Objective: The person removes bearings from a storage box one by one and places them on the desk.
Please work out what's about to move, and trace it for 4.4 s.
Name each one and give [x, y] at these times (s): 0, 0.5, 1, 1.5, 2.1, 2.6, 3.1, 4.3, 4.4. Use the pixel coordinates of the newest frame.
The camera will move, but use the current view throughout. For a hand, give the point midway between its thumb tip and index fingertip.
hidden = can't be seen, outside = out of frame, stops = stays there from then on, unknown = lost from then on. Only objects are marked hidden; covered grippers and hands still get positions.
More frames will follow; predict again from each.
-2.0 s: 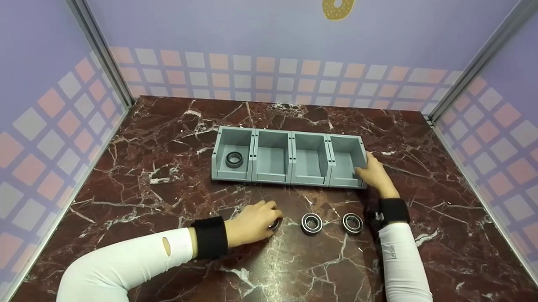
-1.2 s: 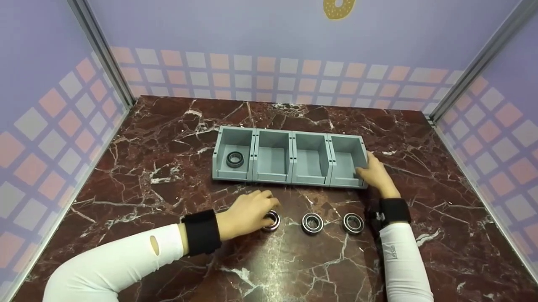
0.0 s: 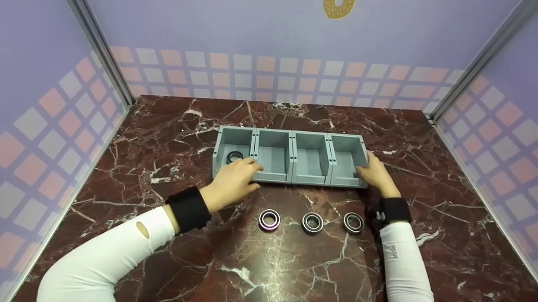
left hand: [258, 175] [247, 160] [244, 154] [242, 152] [241, 154] stops

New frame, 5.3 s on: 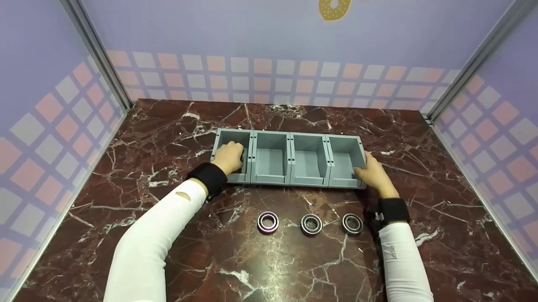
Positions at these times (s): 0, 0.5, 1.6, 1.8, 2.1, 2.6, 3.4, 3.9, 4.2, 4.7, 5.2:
black and silver ball bearing: [236, 157] [236, 155] [233, 157] [234, 160] [233, 165] [233, 173] [230, 194] [229, 207] [229, 211] [229, 219] [227, 221]
left hand: [237, 157] [236, 155] [235, 156] [235, 159] [236, 164] [237, 173] [235, 194] [234, 205] [233, 210] [234, 216] [232, 219]

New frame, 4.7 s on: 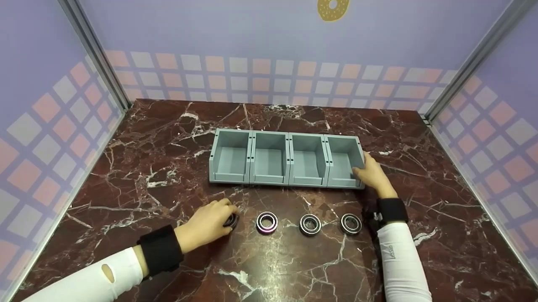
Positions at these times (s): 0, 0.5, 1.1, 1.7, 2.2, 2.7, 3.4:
left hand: [233, 217] [231, 219] [231, 221] [231, 221] [231, 221] [234, 216] [237, 200]

